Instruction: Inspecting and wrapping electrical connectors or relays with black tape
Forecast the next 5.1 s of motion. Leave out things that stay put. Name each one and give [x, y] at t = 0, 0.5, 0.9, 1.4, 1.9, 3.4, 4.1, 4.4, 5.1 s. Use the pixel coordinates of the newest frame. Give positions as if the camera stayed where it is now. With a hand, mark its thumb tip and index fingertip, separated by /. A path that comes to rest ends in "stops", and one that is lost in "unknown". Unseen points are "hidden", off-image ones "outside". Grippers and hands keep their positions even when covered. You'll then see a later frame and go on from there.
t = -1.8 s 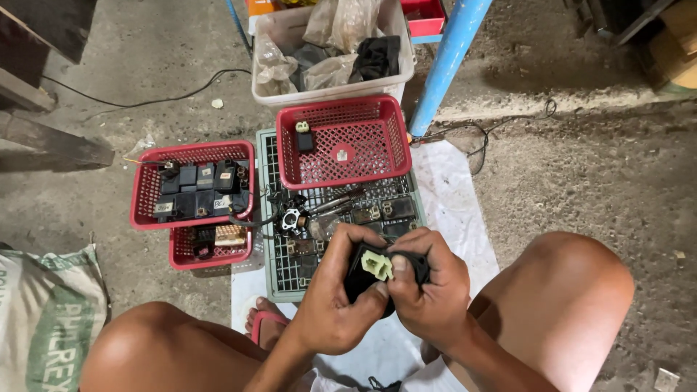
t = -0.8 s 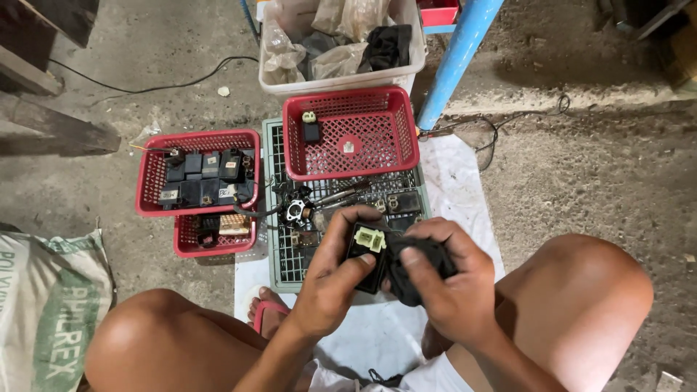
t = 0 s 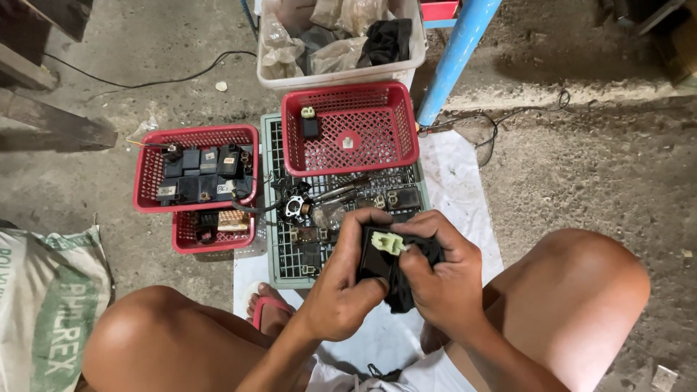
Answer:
black electrical module with pale green connector: [380, 254] [361, 240] [370, 238] [368, 236] [349, 232] [361, 231] [378, 231] [395, 246] [398, 252]
black cloth rag: [413, 269] [404, 276] [398, 262] [424, 267] [387, 281] [388, 243] [404, 270] [411, 282] [417, 281]
left hand: [373, 285]/[389, 220] [346, 224]/[367, 190] [353, 221]/[381, 198] [343, 215]/[366, 180] [319, 213]/[347, 197] [332, 215]/[365, 207] [392, 261]/[383, 210] [411, 279]/[408, 227] [408, 279]/[409, 234]
right hand: [411, 254]/[397, 237] [390, 268]/[393, 247] [384, 246]/[391, 238] [399, 259]/[408, 245] [369, 284]/[360, 260] [363, 259]/[366, 242] [418, 239]/[414, 206] [423, 232]/[412, 233] [432, 231]/[414, 239]

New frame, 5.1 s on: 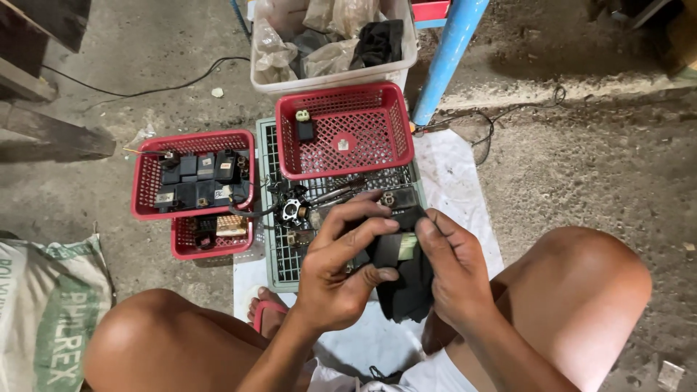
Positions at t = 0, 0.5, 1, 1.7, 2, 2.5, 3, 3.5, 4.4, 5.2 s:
black electrical module with pale green connector: [390, 248] [383, 245] [339, 244] [329, 253] [323, 255] [342, 264] [341, 258] [340, 255] [327, 237] [345, 240]
black cloth rag: [411, 277] [403, 269] [391, 270] [368, 278] [371, 283] [382, 311] [378, 312] [372, 307] [398, 274] [382, 258]
left hand: [399, 274]/[399, 229] [390, 267]/[392, 228] [325, 227]/[354, 223] [311, 233]/[344, 244] [301, 228]/[335, 238] [311, 251]/[352, 246] [312, 243]/[354, 239] [311, 235]/[349, 239] [289, 199]/[339, 205] [307, 209]/[358, 221]
right hand: [424, 226]/[407, 234] [420, 219]/[410, 237] [391, 259]/[388, 243] [356, 272]/[353, 262] [359, 283]/[358, 271] [380, 270]/[369, 257] [367, 264]/[354, 252] [364, 273]/[364, 261] [407, 250]/[398, 233] [368, 254]/[373, 235]

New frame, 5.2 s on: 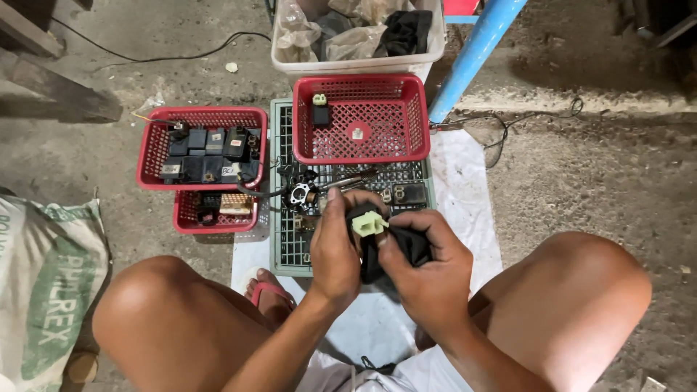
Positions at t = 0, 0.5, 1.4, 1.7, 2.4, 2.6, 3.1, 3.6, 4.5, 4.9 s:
black electrical module with pale green connector: [366, 229] [377, 241] [383, 236] [391, 236] [408, 258] [401, 256] [386, 260] [362, 217] [372, 232] [383, 238]
black cloth rag: [401, 249] [405, 256] [422, 254] [425, 252] [429, 262] [420, 271] [417, 271] [435, 240] [382, 212] [381, 205]
left hand: [330, 193]/[380, 210] [360, 230]/[400, 199] [387, 254]/[399, 210] [389, 256]/[399, 202] [389, 258]/[418, 226] [383, 262]/[407, 221] [382, 260]/[391, 243] [365, 223]/[361, 178] [357, 207]/[391, 218] [372, 218]/[385, 199]
right hand: [387, 245]/[394, 226] [391, 259]/[398, 220] [411, 246]/[410, 224] [417, 243]/[418, 227] [423, 238]/[432, 236] [421, 238]/[419, 217] [408, 246]/[399, 231] [476, 202]/[445, 200] [390, 224]/[387, 159] [386, 204]/[374, 153]

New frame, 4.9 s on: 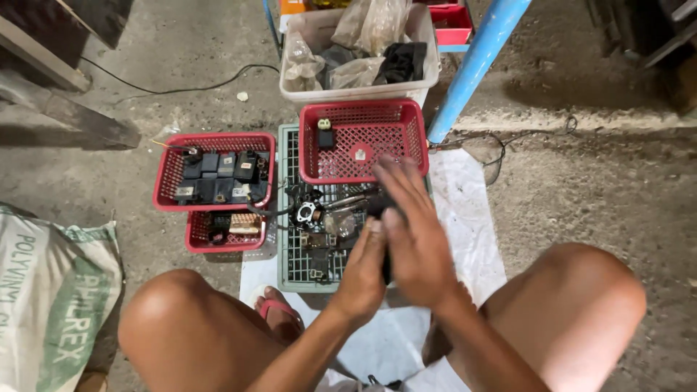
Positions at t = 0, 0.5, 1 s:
black electrical module with pale green connector: [386, 248] [378, 231] [382, 222]
black cloth rag: [383, 216] [429, 226] [419, 248]
left hand: [375, 229]/[388, 212] [350, 202]/[382, 200] [401, 223]/[387, 207]
right hand: [387, 214]/[376, 168] [481, 200]/[442, 174] [411, 255]/[417, 213]

